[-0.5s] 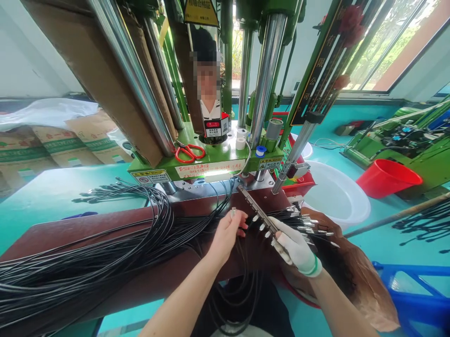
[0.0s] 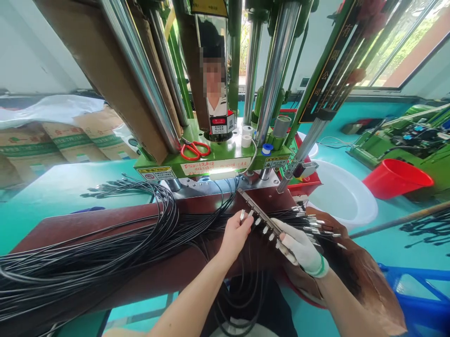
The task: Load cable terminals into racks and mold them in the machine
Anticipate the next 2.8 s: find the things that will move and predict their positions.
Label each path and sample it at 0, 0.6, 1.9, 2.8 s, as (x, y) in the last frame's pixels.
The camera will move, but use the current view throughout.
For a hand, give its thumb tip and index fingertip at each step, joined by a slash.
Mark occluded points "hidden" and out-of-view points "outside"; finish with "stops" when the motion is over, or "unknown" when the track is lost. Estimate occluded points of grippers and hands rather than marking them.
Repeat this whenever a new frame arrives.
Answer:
metal terminal rack: (263, 216) (261, 216) (258, 220) (256, 204)
bunch of black cables with metal terminals: (249, 281) (249, 279) (247, 276) (254, 246)
left hand: (254, 215)/(247, 224) (251, 212)/(249, 221) (245, 212)/(235, 218) (221, 205)/(220, 210)
right hand: (280, 232)/(271, 219) (278, 232)/(269, 219) (277, 237)/(267, 222) (280, 206)/(271, 207)

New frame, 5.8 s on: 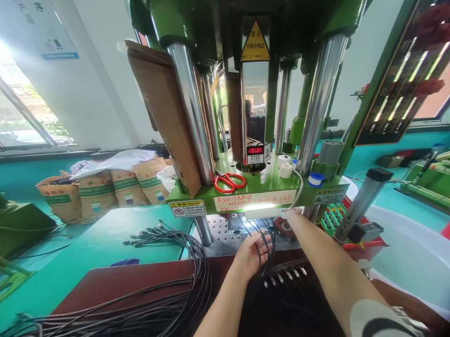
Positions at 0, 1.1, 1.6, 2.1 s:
metal terminal rack: (287, 266) (287, 266) (287, 266) (271, 274)
metal terminal rack: hidden (265, 227) (266, 245) (263, 245)
bunch of black cables with metal terminals: (295, 304) (295, 304) (295, 304) (285, 329)
bunch of black cables with molded plugs: (264, 262) outside (134, 243) (186, 248)
left hand: (261, 234)/(263, 231) outside (139, 226)/(137, 233) unknown

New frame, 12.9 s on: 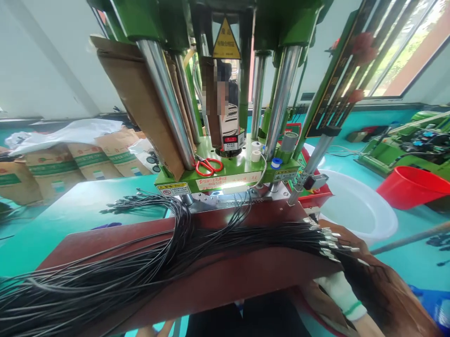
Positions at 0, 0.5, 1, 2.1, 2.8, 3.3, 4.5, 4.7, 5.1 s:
bunch of black cables with metal terminals: hidden hidden (260, 232) (283, 278) (287, 298) (263, 277) (265, 298) (265, 299) (262, 295)

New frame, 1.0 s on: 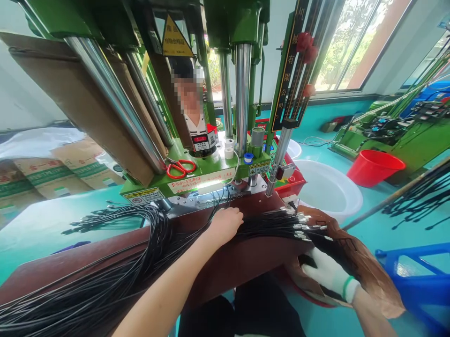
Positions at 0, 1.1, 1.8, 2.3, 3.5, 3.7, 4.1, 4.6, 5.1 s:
bunch of black cables with metal terminals: (239, 225) (252, 263) (259, 280) (240, 266) (243, 285) stops
left hand: (242, 221)/(238, 223) (242, 302)/(233, 313) (268, 248)/(274, 261) (244, 223)/(246, 231) (259, 236)/(255, 243) (260, 237)/(254, 244) (245, 226)/(244, 232) (254, 231)/(249, 239) unknown
right hand: (305, 264)/(298, 247) (259, 231)/(243, 237) (249, 233)/(234, 230) (245, 199)/(237, 193) (264, 226)/(258, 232) (263, 230)/(255, 225) (264, 228)/(258, 218) stops

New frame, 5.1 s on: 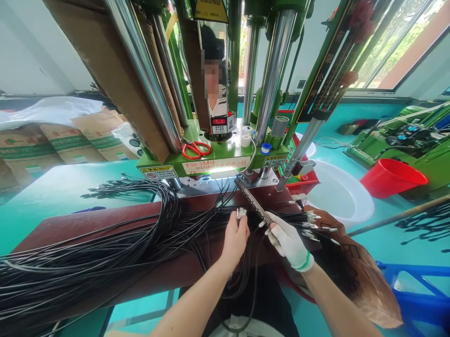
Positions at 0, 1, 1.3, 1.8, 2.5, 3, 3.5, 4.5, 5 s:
metal terminal rack: (257, 206) (254, 208) (254, 209) (254, 214) (256, 214) (257, 216) (256, 222) (297, 226) (292, 229)
bunch of black cables with metal terminals: (245, 271) (244, 273) (243, 273) (244, 277) (245, 276) (247, 278) (244, 279) (264, 270) (267, 266)
right hand: (273, 223)/(265, 213) (272, 224)/(263, 214) (272, 225)/(263, 215) (272, 231)/(264, 218) (276, 231)/(266, 219) (280, 230)/(268, 219) (277, 236)/(266, 224) (320, 249)/(307, 233) (322, 263)/(308, 240)

